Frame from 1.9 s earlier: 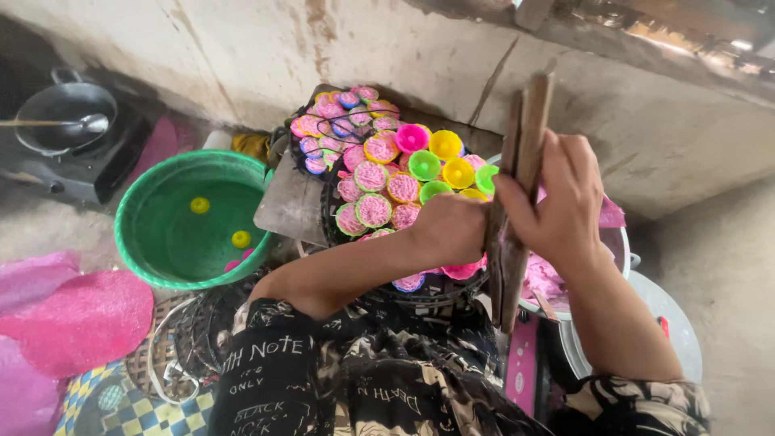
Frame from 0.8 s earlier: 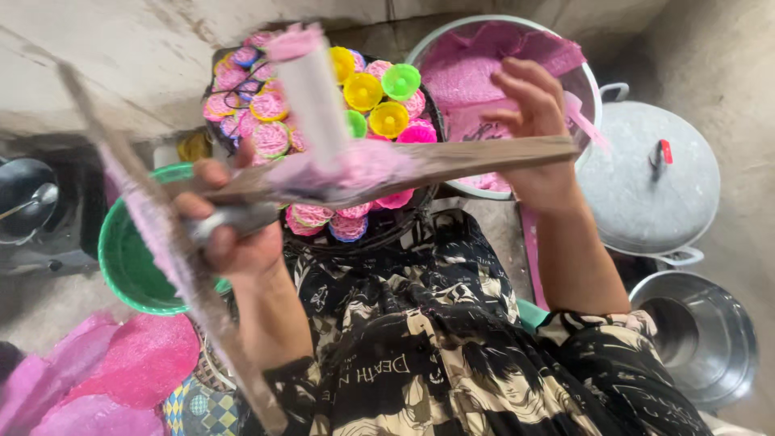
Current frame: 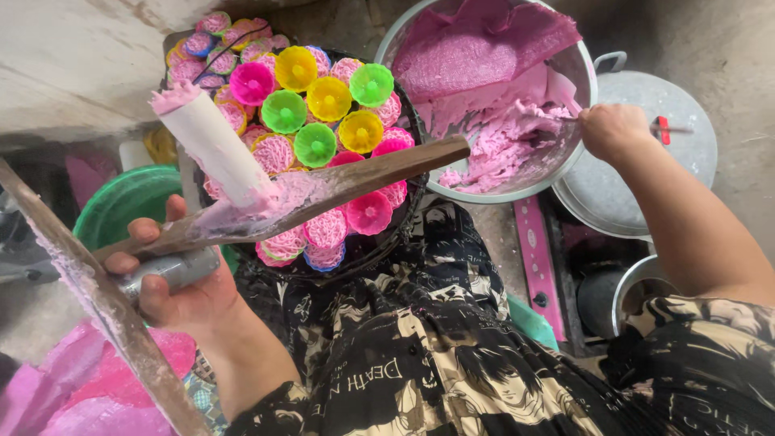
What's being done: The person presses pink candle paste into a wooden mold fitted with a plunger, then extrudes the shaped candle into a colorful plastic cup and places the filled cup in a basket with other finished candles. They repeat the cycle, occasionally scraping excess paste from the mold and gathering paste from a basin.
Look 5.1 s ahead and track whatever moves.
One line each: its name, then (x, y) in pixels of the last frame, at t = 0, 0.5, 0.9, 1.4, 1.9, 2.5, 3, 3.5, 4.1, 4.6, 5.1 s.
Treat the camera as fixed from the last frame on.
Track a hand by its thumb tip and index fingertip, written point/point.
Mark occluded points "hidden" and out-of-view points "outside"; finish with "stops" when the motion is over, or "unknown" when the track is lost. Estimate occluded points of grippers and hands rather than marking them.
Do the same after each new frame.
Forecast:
wooden mold with metal tube: (99, 297) (82, 265) (91, 279) (116, 218) (123, 192) (135, 188) (52, 269) (273, 307) (221, 329) (163, 328) (155, 321)
wooden plunger with white rod: (285, 200) (255, 174) (234, 183) (279, 148) (297, 141) (313, 141) (273, 231) (304, 303) (226, 367) (186, 364) (180, 354)
wooden-handled knife: (587, 121) (561, 116) (533, 131) (540, 126) (549, 122) (511, 155) (542, 149) (359, 228) outside outside outside
left hand: (158, 276)/(126, 261) (138, 236)/(104, 215) (106, 247)/(85, 222) (150, 185)/(115, 170) (180, 172)/(150, 152) (197, 170)/(170, 155) (171, 262)/(135, 234) (270, 303)/(258, 264) (219, 339)/(198, 313) (159, 336)/(142, 320) (140, 330)/(125, 315)
right hand: (589, 130)/(591, 136) (554, 120)/(558, 122) (531, 135)/(530, 138) (538, 128)/(539, 131) (545, 126)/(548, 133) (506, 159)/(498, 163) (548, 155)/(543, 148) (393, 226)/(385, 219) (193, 403)/(161, 408) (147, 384)/(135, 353) (106, 419)/(91, 409)

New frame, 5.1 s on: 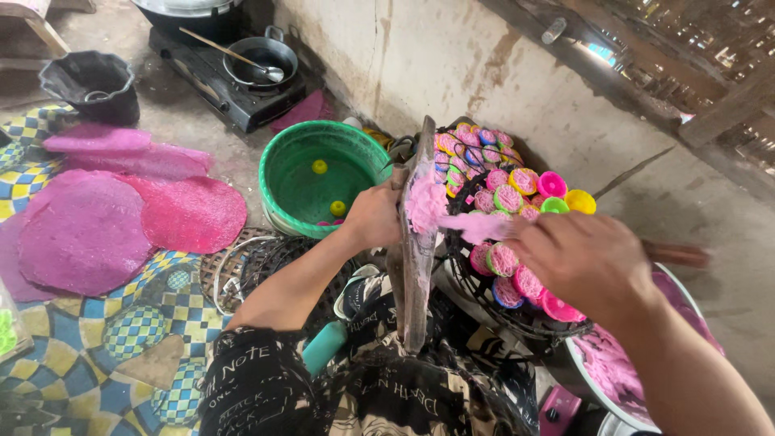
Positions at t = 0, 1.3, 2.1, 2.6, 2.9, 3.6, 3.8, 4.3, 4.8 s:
wooden mold with metal tube: (419, 224) (404, 213) (402, 215) (402, 195) (412, 201) (396, 192) (419, 217) (316, 187) (465, 179)
wooden plunger with white rod: (397, 254) (423, 260) (412, 249) (428, 237) (433, 245) (419, 260) (401, 257) (390, 268) (529, 291)
wooden-handled knife: (563, 237) (524, 231) (534, 233) (485, 225) (494, 230) (469, 251) (482, 217) (681, 359) (581, 360)
left hand: (410, 219)/(407, 203) (413, 214)/(412, 190) (398, 204)/(392, 188) (403, 186)/(391, 172) (404, 192)/(399, 185) (394, 203)/(387, 192) (407, 212)/(398, 202) (365, 218)/(365, 194) (488, 222)/(502, 198)
right hand: (510, 245)/(524, 234) (517, 246)/(532, 229) (510, 240)/(512, 222) (486, 240)/(494, 227) (478, 229)/(490, 223) (473, 263)/(479, 249) (487, 230)/(495, 217) (687, 373)/(696, 372) (618, 334)/(514, 302)

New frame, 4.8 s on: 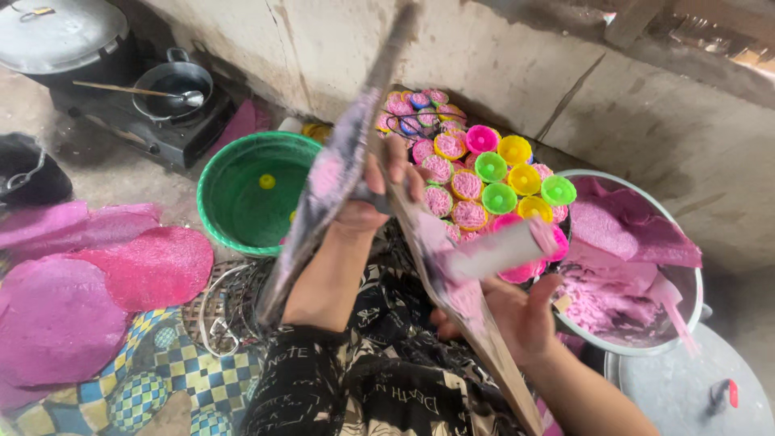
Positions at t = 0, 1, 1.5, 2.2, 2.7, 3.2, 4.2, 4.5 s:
wooden mold with metal tube: (329, 176) (472, 142) (493, 98) (486, 92) (470, 93) (514, 80) (509, 105) (512, 98)
wooden plunger with white rod: (451, 272) (511, 98) (563, 44) (521, 70) (504, 78) (551, 63) (533, 95) (538, 88)
left hand: (374, 215)/(379, 184) (466, 168)/(451, 157) (457, 4)/outside outside/(457, 2) outside/(444, 26) outside/(491, 2) outside/(473, 9) outside/(478, 0)
right hand: (561, 287)/(454, 280) (501, 181)/(533, 89) (614, 124)/(525, 143) (565, 106)/(529, 125) (545, 118)/(515, 133) (594, 99)/(558, 123) (568, 137)/(558, 153) (568, 131)/(562, 148)

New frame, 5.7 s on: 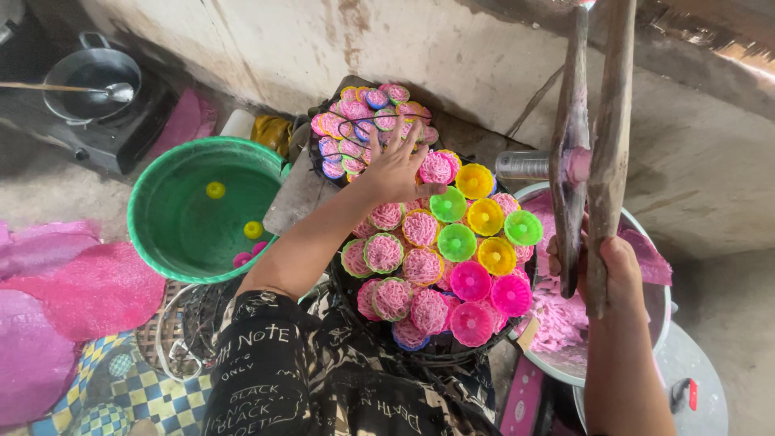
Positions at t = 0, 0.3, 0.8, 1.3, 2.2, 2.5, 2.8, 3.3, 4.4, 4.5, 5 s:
wooden mold with metal tube: (567, 163) (564, 166) (560, 172) (481, 183) (468, 183) (476, 188) (482, 189) (499, 189) outside outside outside
wooden plunger with white rod: (608, 163) (605, 166) (601, 173) (516, 170) (489, 173) (498, 183) (505, 182) (522, 183) outside outside outside
left hand: (444, 193)/(425, 145) (443, 185)/(437, 139) (437, 203)/(429, 144) (431, 16)/(459, 40) (385, 45)/(434, 39) (391, 60)/(447, 59) (398, 56)/(466, 58) (477, 161)/(457, 191) outside outside outside/(379, 421)
right hand: (613, 243)/(570, 219) (611, 243)/(566, 218) (610, 251)/(562, 223) (561, 232)/(516, 244) (534, 214)/(524, 233) (543, 226)/(536, 245) (545, 228)/(533, 240) (548, 236)/(535, 254) outside outside outside

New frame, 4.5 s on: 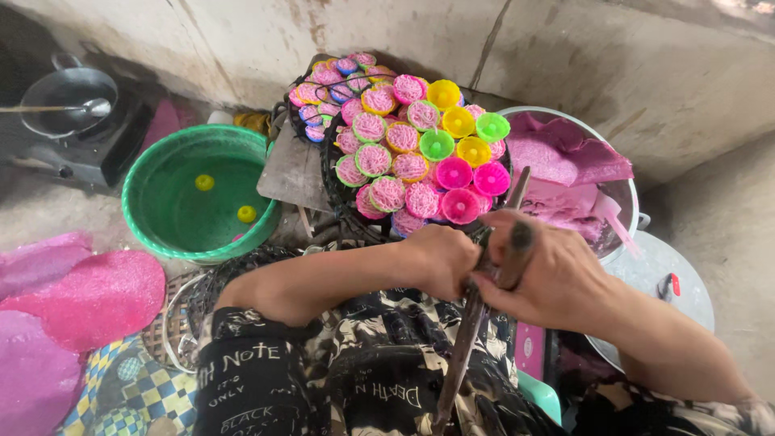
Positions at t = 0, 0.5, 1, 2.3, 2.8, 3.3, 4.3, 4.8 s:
wooden mold with metal tube: (477, 297) (388, 250) (356, 251) (193, 165) (343, 131) (374, 121) (368, 137) (335, 183)
wooden plunger with white rod: (511, 257) (618, 299) (527, 244) (288, 163) (448, 141) (472, 149) (468, 160) (420, 229)
wooden-handled knife: (523, 230) (523, 230) hidden (582, 239) (565, 246) (573, 249) (559, 247) (590, 232)
left hand: (464, 281)/(463, 272) (396, 260)/(396, 226) (413, 260)/(415, 226) (191, 194)/(197, 179) (357, 141)/(361, 128) (390, 137)/(389, 122) (387, 151)/(386, 136) (377, 220)/(376, 191)
right hand: (476, 279)/(493, 246) (654, 282)/(669, 260) (592, 286)/(643, 239) (583, 236)/(587, 235) (573, 238)/(574, 239) (577, 236)/(577, 238) (568, 248)/(569, 249) (601, 240)/(587, 240)

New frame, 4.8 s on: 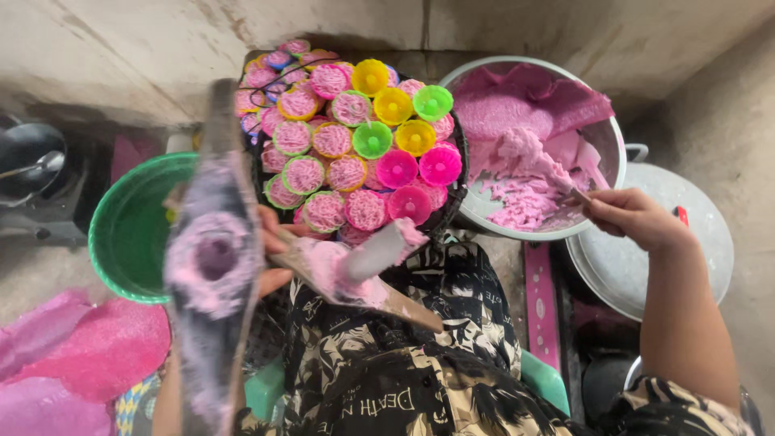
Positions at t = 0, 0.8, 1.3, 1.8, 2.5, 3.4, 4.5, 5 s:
wooden mold with metal tube: (214, 254) (307, 307) (244, 285) (252, 302) (229, 275) (195, 290) (223, 271) (225, 264)
wooden plunger with white rod: (345, 276) (289, 348) (256, 328) (253, 352) (243, 317) (278, 312) (264, 263) (293, 289)
wooden-handled knife: (579, 194) (385, 272) (326, 285) (344, 275) (300, 293) (310, 234) (278, 256) (303, 262)
left hand: (287, 279)/(275, 247) (306, 314)/(285, 287) (236, 292)/(218, 282) (253, 309)/(227, 290) (214, 281)/(199, 270) (217, 293)/(202, 252) (222, 276)/(201, 263) (213, 261)/(190, 241)
right hand: (591, 205)/(576, 206) (352, 304)/(333, 278) (358, 290)/(344, 260) (372, 282)/(355, 252) (317, 289)/(313, 278) (330, 244)/(326, 222) (303, 265)/(296, 240) (315, 270)/(311, 257)

